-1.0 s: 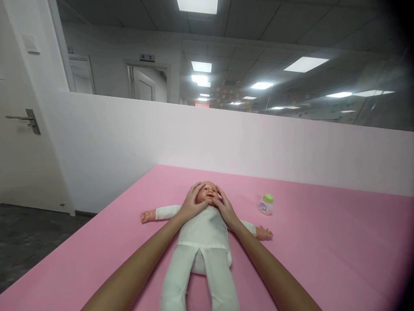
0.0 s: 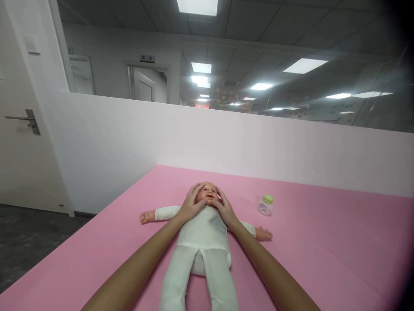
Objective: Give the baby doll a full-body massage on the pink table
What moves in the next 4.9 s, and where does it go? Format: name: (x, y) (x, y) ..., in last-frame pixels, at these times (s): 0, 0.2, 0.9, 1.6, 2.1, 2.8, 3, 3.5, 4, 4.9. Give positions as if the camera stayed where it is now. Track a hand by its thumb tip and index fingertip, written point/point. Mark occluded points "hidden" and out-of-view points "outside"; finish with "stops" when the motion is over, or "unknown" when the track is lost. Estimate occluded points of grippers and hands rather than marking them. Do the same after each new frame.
right hand: (213, 199)/(216, 186) (213, 199)/(216, 186) (214, 198)/(216, 186) (213, 199)/(216, 186) (213, 199)/(216, 186) (215, 200)/(216, 186) (213, 200)/(216, 186) (213, 199)/(216, 186) (215, 196)/(216, 186) (222, 213)/(215, 202)

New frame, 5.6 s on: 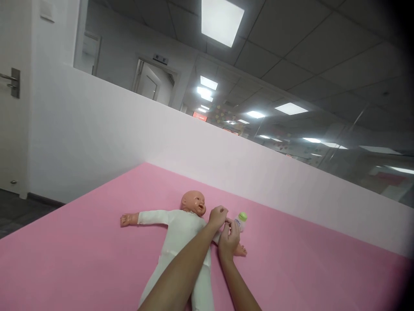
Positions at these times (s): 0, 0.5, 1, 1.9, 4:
small clear bottle with green cap: (241, 222) (241, 222) (239, 223) (235, 220) (252, 226)
left hand: (227, 211)/(230, 214) (227, 212)/(229, 219) (227, 210)/(230, 220) (224, 207)/(228, 215) (246, 234)/(239, 211)
right hand: (229, 223)/(225, 221) (246, 223)/(247, 214) (243, 225)/(244, 212) (235, 217)/(236, 207) unknown

